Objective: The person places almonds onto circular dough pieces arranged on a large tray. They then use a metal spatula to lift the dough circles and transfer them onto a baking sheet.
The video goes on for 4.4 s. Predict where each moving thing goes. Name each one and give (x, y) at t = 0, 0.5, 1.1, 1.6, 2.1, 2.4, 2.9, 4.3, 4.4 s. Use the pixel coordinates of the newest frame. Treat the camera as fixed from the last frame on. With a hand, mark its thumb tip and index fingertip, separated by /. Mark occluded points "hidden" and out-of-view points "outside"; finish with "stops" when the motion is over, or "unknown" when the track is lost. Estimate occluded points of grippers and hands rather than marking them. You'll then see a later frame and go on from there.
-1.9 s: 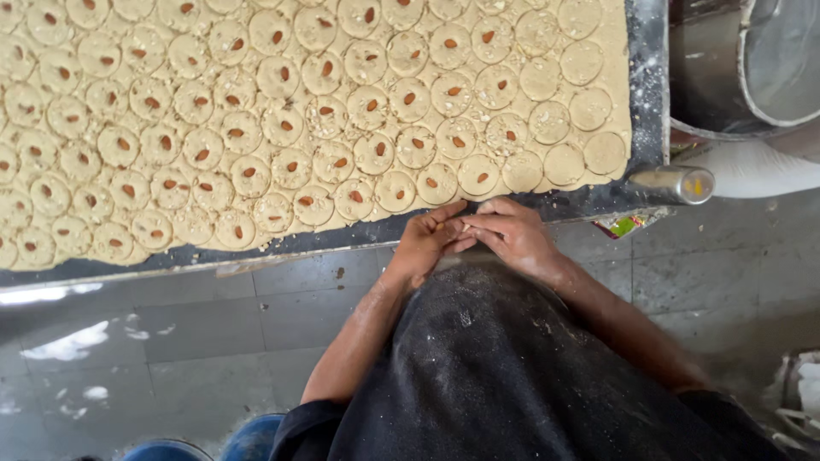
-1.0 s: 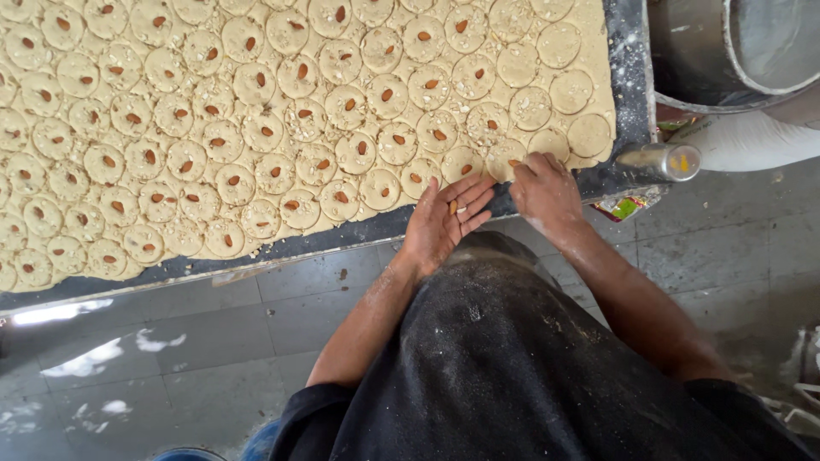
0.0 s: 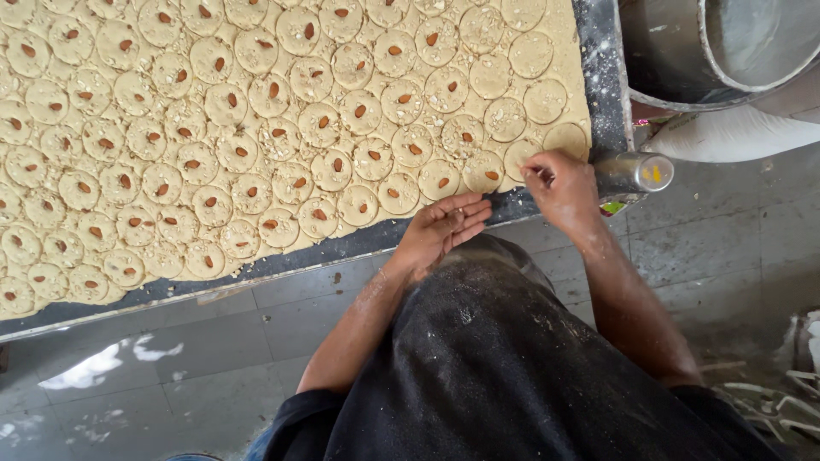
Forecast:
left hand: (462, 213)/(480, 198) (465, 209)/(472, 209) (460, 200)/(477, 202) (420, 219)/(430, 209) (353, 268)/(366, 250) (283, 326)/(296, 306) (209, 328)/(225, 308) outside outside
right hand: (523, 170)/(528, 163) (511, 164)/(521, 164) (473, 197)/(465, 188) (496, 135)/(496, 130) (427, 156)/(427, 149) (366, 125)/(363, 120) (336, 67)/(341, 61) outside outside

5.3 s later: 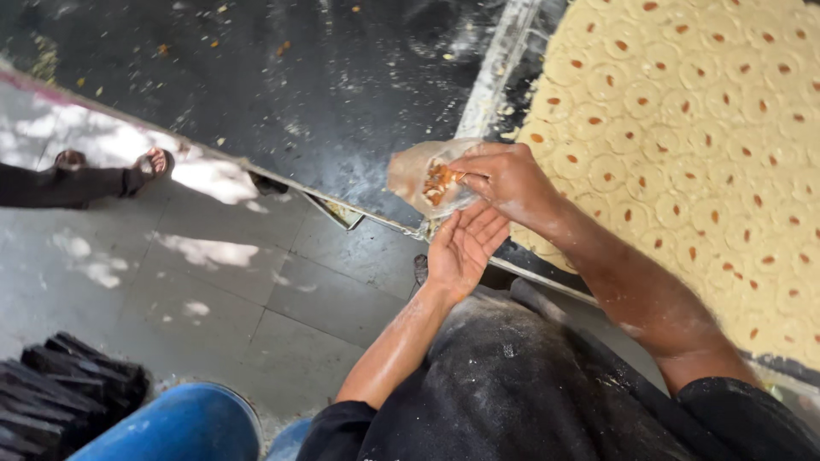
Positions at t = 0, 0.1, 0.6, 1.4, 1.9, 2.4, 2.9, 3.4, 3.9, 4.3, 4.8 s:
handful of almonds: (456, 175) (476, 193) (642, 308) outside outside outside outside outside outside outside outside
left hand: (453, 209)/(489, 201) (469, 204)/(503, 199) (618, 293)/(641, 306) outside outside outside outside outside outside outside outside
right hand: (464, 181)/(451, 164) (483, 198)/(470, 185) (636, 339)/(629, 321) outside outside outside outside outside outside outside outside

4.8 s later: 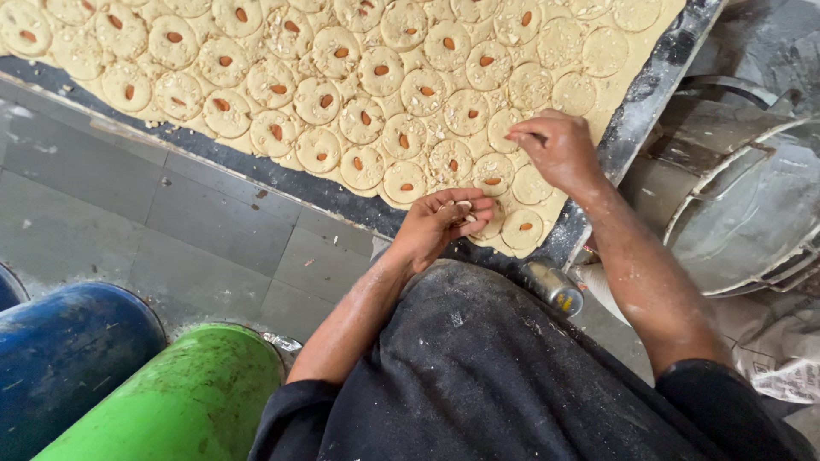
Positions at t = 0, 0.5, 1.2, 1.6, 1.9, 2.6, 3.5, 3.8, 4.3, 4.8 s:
handful of almonds: (465, 213) (457, 214) (465, 217) (479, 210) (487, 210) (489, 199) (479, 170) (476, 167) (502, 202) (498, 181)
almond: hidden hidden hidden hidden (554, 156) hidden (553, 134) stops
left hand: (462, 204)/(481, 194) (465, 203)/(475, 203) (474, 222)/(481, 211) (500, 216)/(499, 211) (485, 191)/(504, 189) (483, 175)/(509, 171) (478, 163)/(497, 147) (480, 163)/(495, 149) (512, 188)/(522, 196) (509, 180)/(525, 170)
right hand: (510, 136)/(510, 134) (492, 147)/(499, 145) (539, 190)/(553, 190) (522, 207)/(515, 195) (553, 155)/(553, 151) (525, 170)/(523, 157) (534, 79)/(539, 78) (528, 75)/(540, 77) (526, 191)/(513, 179) (584, 93)/(583, 98)

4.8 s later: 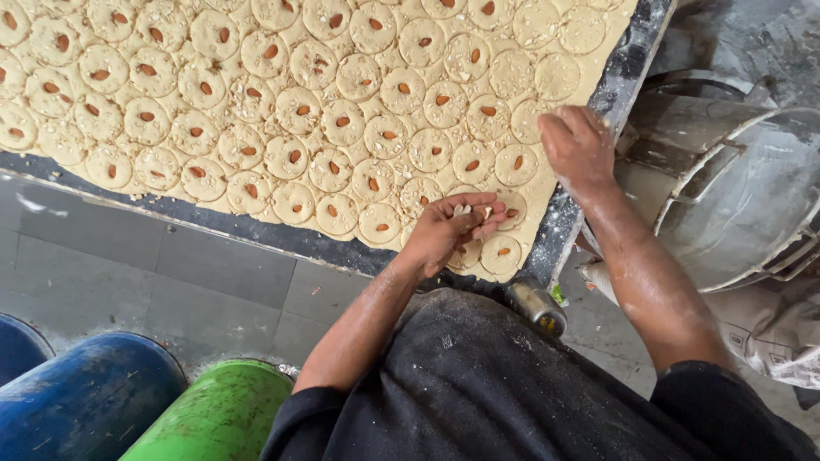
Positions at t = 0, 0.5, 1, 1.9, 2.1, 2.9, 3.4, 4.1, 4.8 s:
handful of almonds: (469, 213) (464, 194) (459, 188) (443, 165) (457, 173) (463, 173) (463, 166) (462, 163) (480, 180)
almond: hidden (491, 187) (558, 98) (562, 73) stops
almond: hidden hidden hidden hidden (510, 103) (512, 74) stops
almond: hidden hidden hidden hidden hidden hidden (507, 101) (532, 12) (535, 16)
left hand: (479, 211)/(494, 199) (480, 192)/(489, 185) (484, 187)/(491, 184) (472, 158)/(473, 152) (452, 148)/(475, 137) (456, 138)/(488, 139) (455, 140)/(480, 130) (446, 121)/(485, 122) (482, 161)/(502, 148)
right hand: (544, 116)/(543, 121) (531, 142)/(522, 129) (553, 108)/(552, 105) (490, 161)/(479, 148) (511, 100)/(514, 97) (479, 165)/(472, 154) (513, 103)/(512, 101) (527, 17)/(532, 19) (584, 40)/(582, 38)

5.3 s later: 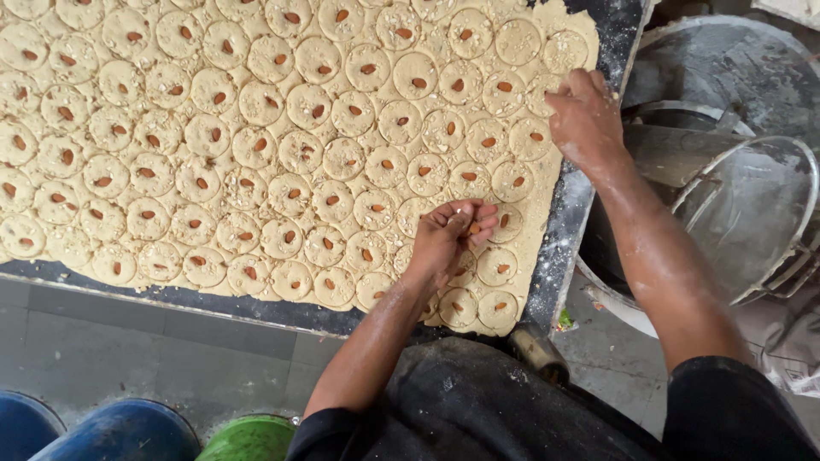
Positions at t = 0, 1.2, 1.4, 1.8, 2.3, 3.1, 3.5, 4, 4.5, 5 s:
handful of almonds: (469, 228) (461, 218) (451, 216) (458, 217) (465, 221) (409, 253) (382, 316) (200, 361) (26, 403) outside
left hand: (467, 204)/(484, 201) (448, 193)/(473, 185) (436, 187)/(466, 178) (447, 194)/(465, 177) (462, 193)/(484, 182) (394, 223)/(416, 232) (370, 291)/(395, 292) (194, 352)/(205, 383) outside/(5, 397) outside
right hand: (549, 110)/(542, 100) (523, 41)/(537, 37) (507, 58)/(521, 56) (467, 210)/(461, 197) (578, 61)/(589, 53) (583, 74)/(601, 59) (624, 242)/(627, 232) (329, 360)/(328, 340) (55, 377)/(42, 357) outside

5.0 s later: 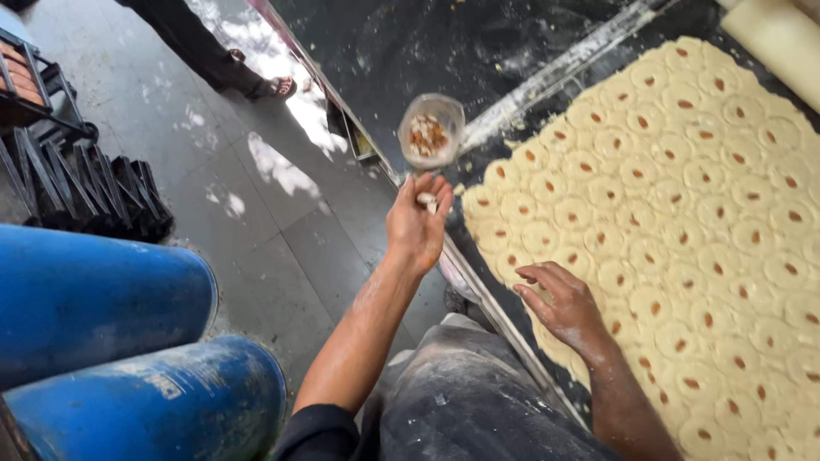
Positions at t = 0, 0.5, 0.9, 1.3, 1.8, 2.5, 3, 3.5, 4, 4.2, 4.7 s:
clear plastic bag of almonds: (429, 131) (429, 131) (442, 93) outside outside hidden hidden hidden hidden hidden hidden
dark metal baking sheet: hidden hidden hidden hidden hidden outside outside outside outside (84, 448) (144, 372)
handful of almonds: (427, 201) (432, 118) hidden hidden hidden hidden hidden hidden hidden hidden hidden
left hand: (406, 181)/(430, 177) (401, 119)/(420, 122) (323, 81)/(338, 87) (293, 83)/(305, 88) (284, 97)/(298, 98) (154, 183)/(165, 176) (81, 241)/(90, 234) (45, 390)/(72, 363) (50, 417)/(74, 392) (136, 374)/(155, 354) (120, 334)/(154, 308)
right hand: (516, 289)/(520, 272) (469, 205)/(497, 163) (448, 105)/(453, 102) outside (449, 43)/(457, 33) (234, 76)/(232, 64) (85, 168)/(86, 166) outside outside outside outside

